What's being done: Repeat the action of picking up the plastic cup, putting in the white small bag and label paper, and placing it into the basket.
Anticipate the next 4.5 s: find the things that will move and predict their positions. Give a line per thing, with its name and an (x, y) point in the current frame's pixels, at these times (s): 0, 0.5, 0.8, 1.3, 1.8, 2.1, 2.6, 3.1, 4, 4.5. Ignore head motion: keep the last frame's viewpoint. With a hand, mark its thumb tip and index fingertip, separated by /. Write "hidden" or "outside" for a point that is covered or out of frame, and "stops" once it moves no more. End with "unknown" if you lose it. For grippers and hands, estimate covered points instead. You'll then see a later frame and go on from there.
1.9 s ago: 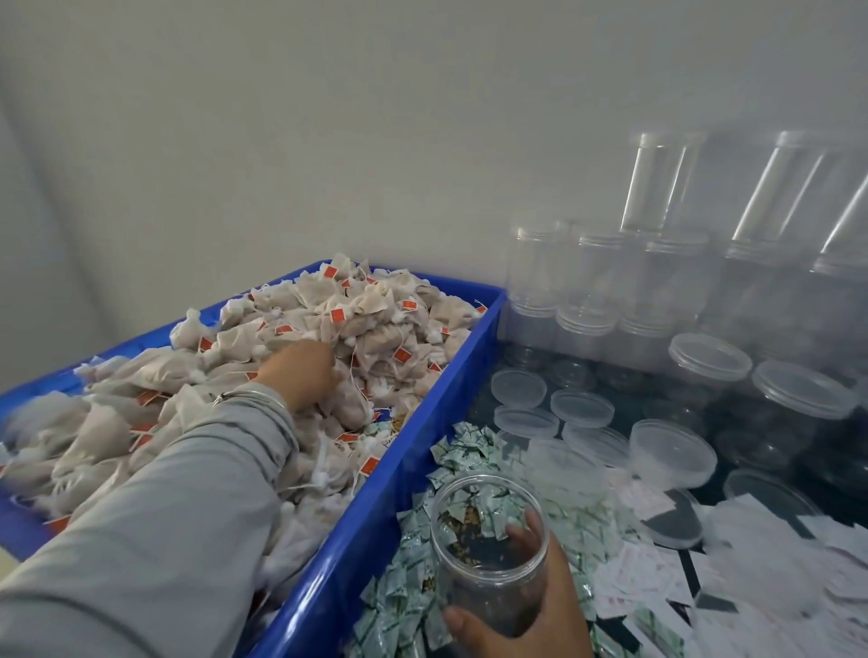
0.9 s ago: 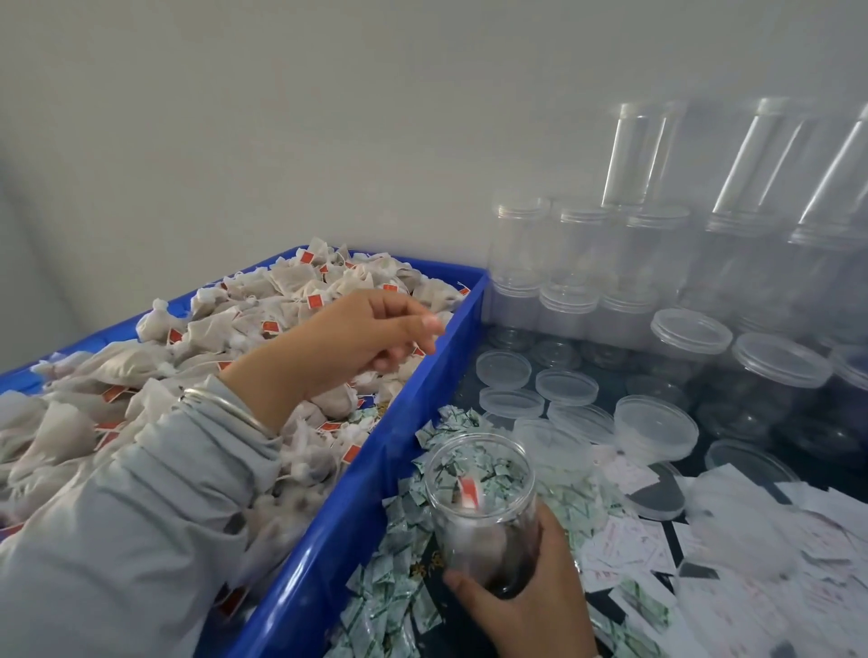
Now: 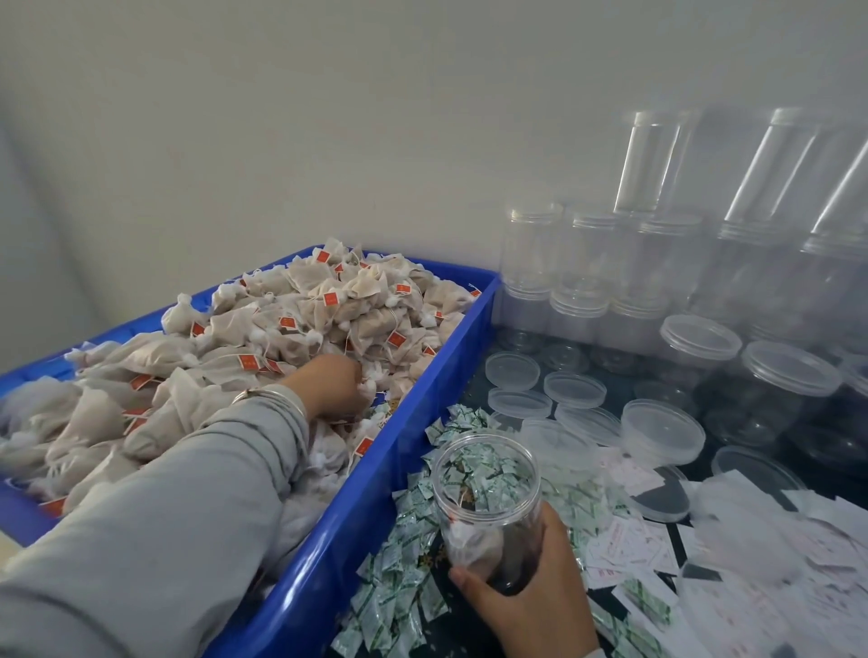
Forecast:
small white tea bag: (364, 392) (447, 336) (482, 433) (496, 527) (493, 525) (497, 528) (498, 527) hidden hidden hidden
small white tea bag: hidden hidden hidden hidden hidden (291, 334) (447, 336) (473, 425) (485, 523) (485, 519)
small white tea bag: hidden hidden hidden hidden hidden hidden hidden hidden (265, 326) (280, 308)
left hand: (361, 395)/(349, 391) (448, 346)/(455, 320) (464, 368)/(474, 366) (367, 344)/(370, 351) (301, 352)/(303, 330) (300, 359)/(298, 351) (435, 352)/(448, 351) (460, 430)/(488, 424) (272, 351)/(252, 333) (265, 310)/(262, 322)
right hand: (436, 587)/(513, 483) (437, 590)/(509, 481) (439, 587)/(508, 482) (433, 597)/(504, 484) (431, 604)/(503, 482) (427, 599)/(503, 481) (433, 598)/(504, 482) (436, 590)/(513, 479) (428, 598)/(501, 481) (430, 602)/(496, 485)

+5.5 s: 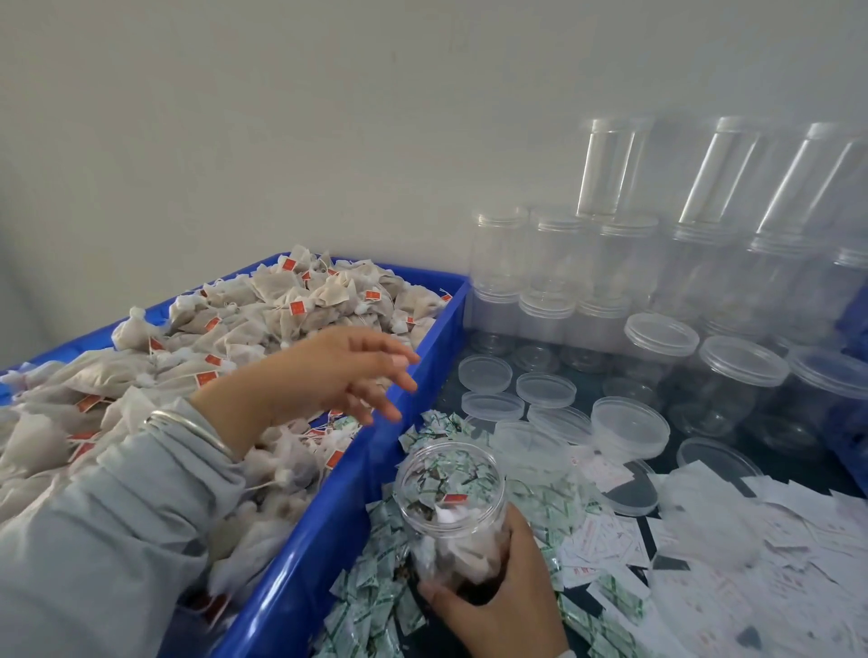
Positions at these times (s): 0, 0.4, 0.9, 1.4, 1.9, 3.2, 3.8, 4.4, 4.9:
clear plastic jar: (454, 520) (454, 523) (454, 521) (454, 515) (461, 508) (476, 450) (487, 463) (487, 476) (483, 472)
small white tea bag: hidden hidden (255, 348) (282, 299) (458, 517) (471, 439) (482, 451) stops
left hand: (408, 366)/(416, 363) (245, 368)/(221, 344) (245, 369)/(238, 353) (280, 284)/(283, 273) (459, 407)/(467, 407) (502, 484)/(481, 378) (511, 507)/(497, 395) (520, 520)/(502, 407) (503, 511)/(494, 401)
right hand: (404, 609)/(457, 497) (410, 613)/(463, 498) (410, 608)/(466, 496) (409, 607)/(465, 500) (416, 586)/(477, 498) (561, 509)/(567, 501) (554, 406)/(563, 383) (576, 544)/(582, 528) (575, 544)/(575, 522)

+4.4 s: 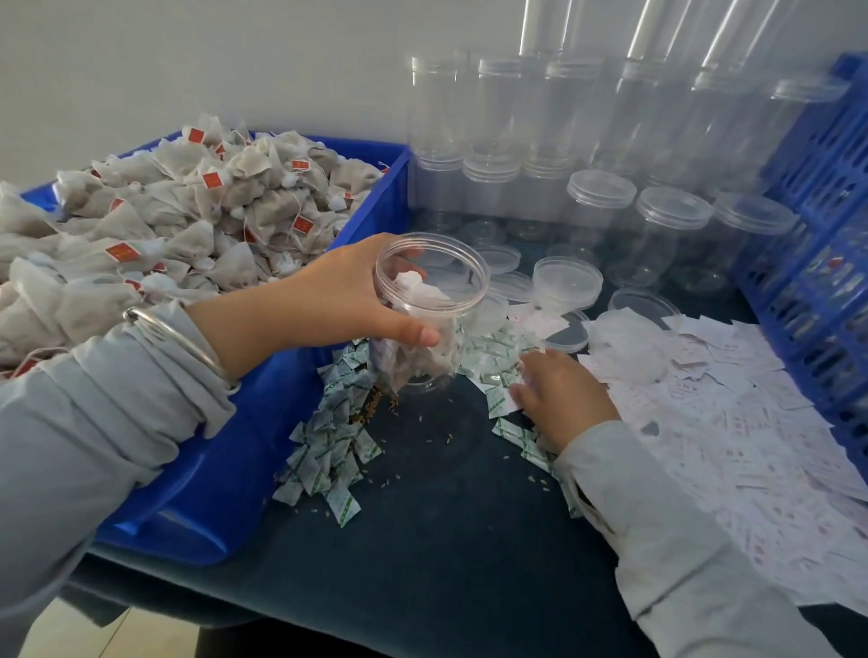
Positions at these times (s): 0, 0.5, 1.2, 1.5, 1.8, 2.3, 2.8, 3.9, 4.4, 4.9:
clear plastic jar: (425, 312) (422, 311) (421, 311) (418, 311) (423, 304) (556, 216) outside outside outside outside
small white tea bag: (420, 297) (417, 296) (417, 297) (417, 296) (417, 289) (550, 184) outside hidden hidden hidden
white paper label: (522, 395) (523, 392) (525, 253) (432, 260) hidden hidden hidden hidden hidden hidden
left hand: (453, 339)/(438, 251) (438, 336)/(432, 249) (441, 338)/(437, 250) (442, 340)/(441, 257) (440, 330)/(438, 247) (597, 241)/(553, 149) outside outside outside outside
right hand: (516, 381)/(521, 369) (514, 381)/(516, 365) (544, 256)/(552, 227) (460, 259)/(451, 241) (554, 264)/(538, 238) (587, 245)/(597, 159) unknown

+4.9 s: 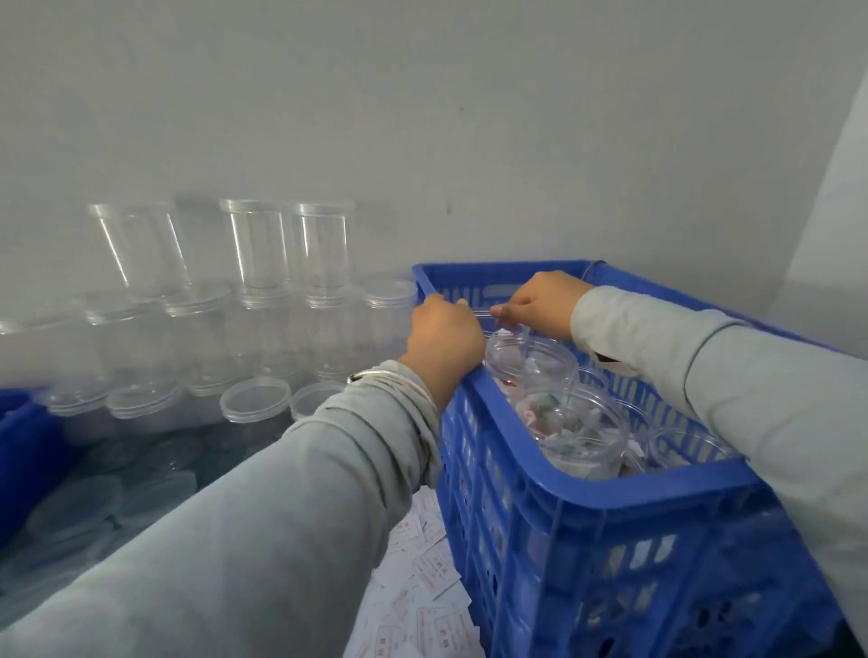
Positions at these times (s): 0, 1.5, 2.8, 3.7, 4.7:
clear plastic jar: (142, 250) (158, 246) (44, 641) (158, 582) outside
translucent round jar lid: (133, 208) (140, 207) outside outside outside
left hand: (455, 300)/(446, 306) outside outside outside outside
right hand: (487, 306)/(509, 330) (95, 256)/(180, 228) outside outside/(169, 548) outside

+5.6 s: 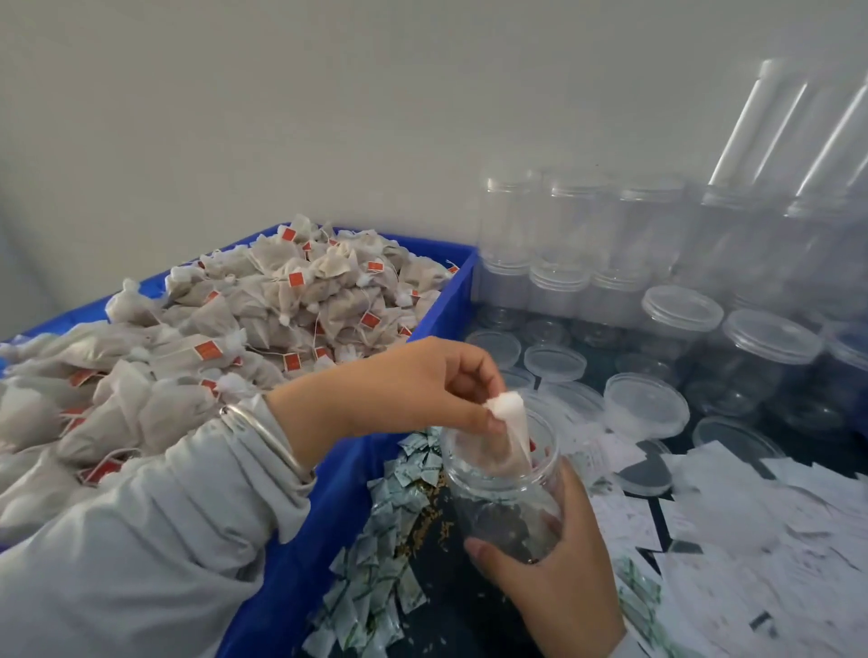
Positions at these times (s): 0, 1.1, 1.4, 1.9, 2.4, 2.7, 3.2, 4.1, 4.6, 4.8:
clear plastic jar: (505, 482) (498, 503) (501, 501) (510, 496) (507, 506) (504, 505) (482, 483) (469, 494) (483, 484) (484, 488)
small white tea bag: (499, 434) (503, 527) (510, 528) (530, 536) (535, 537) (533, 535) (514, 514) hidden hidden hidden
small white tea bag: hidden (341, 378) (388, 315) (510, 524) (497, 549) (496, 550) (471, 527) (465, 533) hidden hidden
small white tea bag: hidden hidden hidden hidden hidden (290, 297) (291, 275) (467, 378) (475, 516) (476, 520)
left hand: (500, 428)/(505, 406) (329, 383)/(321, 387) (391, 293)/(390, 312) (500, 415)/(496, 418) (330, 342)/(341, 347) (301, 332)/(311, 300) (304, 308)/(302, 298) (454, 336)/(457, 324) (471, 385)/(477, 395) (363, 274)/(370, 287)
right hand: (455, 568)/(517, 435) (450, 591)/(505, 462) (457, 569)/(522, 452) (465, 579)/(523, 459) (453, 592)/(528, 460) (451, 593)/(526, 458) (425, 565)/(497, 450) (417, 566)/(499, 459) (425, 561)/(508, 449) (424, 562)/(504, 450)

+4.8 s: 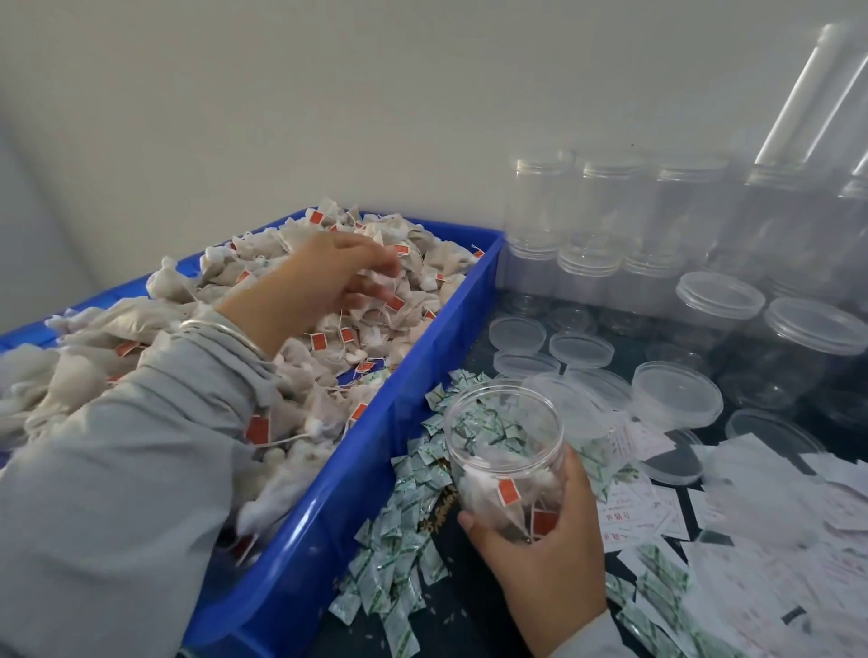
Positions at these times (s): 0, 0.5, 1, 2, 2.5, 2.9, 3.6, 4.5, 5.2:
clear plastic jar: (507, 467) (494, 472) (495, 469) (501, 469) (531, 468) (527, 463) (512, 472) (567, 431) (523, 384)
small white tea bag: hidden (300, 283) (299, 267) (496, 489) (515, 490) (517, 486) (504, 488) hidden hidden
small white tea bag: hidden hidden hidden hidden hidden (365, 252) (501, 333) (571, 449) (540, 384)
left hand: (391, 253)/(397, 266) (325, 328)/(331, 307) (300, 270)/(294, 266) (492, 336)/(507, 337) (332, 284)/(344, 271) (382, 277)/(370, 268) (495, 325)/(507, 299) (568, 512)/(583, 371) (563, 402)/(513, 332)
right hand: (446, 536)/(528, 431) (432, 552)/(517, 433) (437, 566)/(519, 435) (452, 526)/(518, 439) (444, 541)/(540, 438) (453, 548)/(532, 436) (453, 540)/(536, 436) (498, 492)/(593, 401) (598, 529)/(613, 488)

